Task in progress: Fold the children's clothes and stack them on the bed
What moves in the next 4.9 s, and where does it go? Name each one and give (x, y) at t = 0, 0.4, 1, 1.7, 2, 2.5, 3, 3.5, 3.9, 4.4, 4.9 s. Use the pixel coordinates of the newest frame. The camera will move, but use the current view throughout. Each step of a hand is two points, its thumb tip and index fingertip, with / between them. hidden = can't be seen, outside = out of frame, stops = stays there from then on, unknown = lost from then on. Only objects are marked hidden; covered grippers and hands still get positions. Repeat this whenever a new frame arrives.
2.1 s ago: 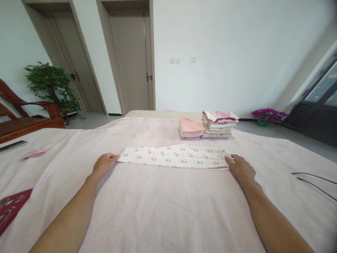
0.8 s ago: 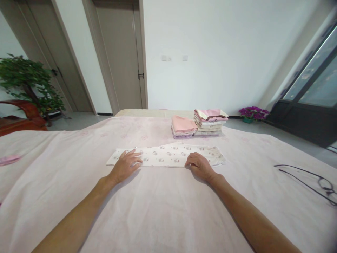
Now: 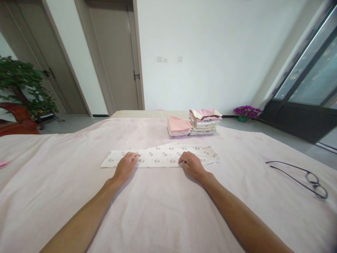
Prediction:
white patterned children's pants: (161, 156) (162, 156) (161, 156) (167, 156) (172, 155) (171, 154) (174, 152) (167, 154) (183, 153) (185, 154) (186, 155)
left hand: (138, 156)/(140, 156) (128, 159)/(127, 152) (111, 157)/(106, 158) (132, 152)/(129, 151) (152, 166)/(151, 165) (146, 167)/(147, 167) (148, 161)/(147, 161) (147, 160)/(145, 149) (157, 163)/(162, 153) (162, 164)/(170, 157) (165, 165)/(171, 159)
right hand: (186, 161)/(179, 162) (194, 156)/(195, 149) (198, 154)/(199, 149) (194, 155)/(191, 150) (185, 160)/(181, 160) (175, 165)/(169, 163) (149, 153)/(149, 159) (164, 137)/(164, 135) (198, 142)/(193, 138) (210, 152)/(206, 147) (213, 156)/(209, 148)

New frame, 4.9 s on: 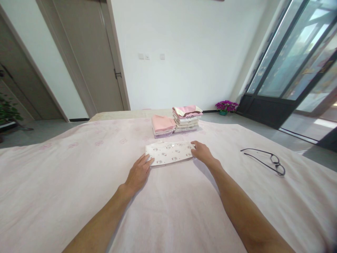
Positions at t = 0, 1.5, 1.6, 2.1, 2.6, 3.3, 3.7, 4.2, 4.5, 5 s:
white patterned children's pants: (170, 153) (171, 154) (171, 154) (146, 162) (141, 163) (144, 159) (152, 157) (158, 154) stops
right hand: (195, 150)/(192, 143) (193, 153)/(197, 150) (193, 153)/(197, 151) (173, 158)/(176, 159) (152, 160)/(152, 152) (138, 157)/(134, 158) (153, 155)/(150, 150) (166, 153)/(165, 143) (167, 154)/(166, 144) (168, 155)/(173, 145)

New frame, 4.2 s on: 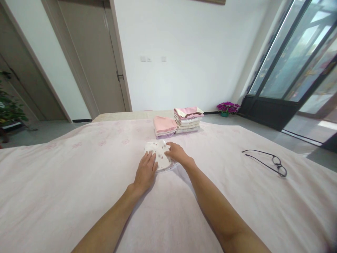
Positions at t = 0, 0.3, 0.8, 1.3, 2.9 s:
white patterned children's pants: (160, 155) (160, 155) (161, 154) (163, 155) (163, 120)
left hand: (156, 163)/(157, 155) (159, 165)/(159, 156) (164, 172)/(165, 159) (159, 166)/(161, 159) (139, 154)/(141, 150)
right hand: (167, 153)/(167, 144) (169, 155)/(168, 145) (169, 156)/(174, 146) (170, 156)/(174, 152) (169, 118)/(170, 115)

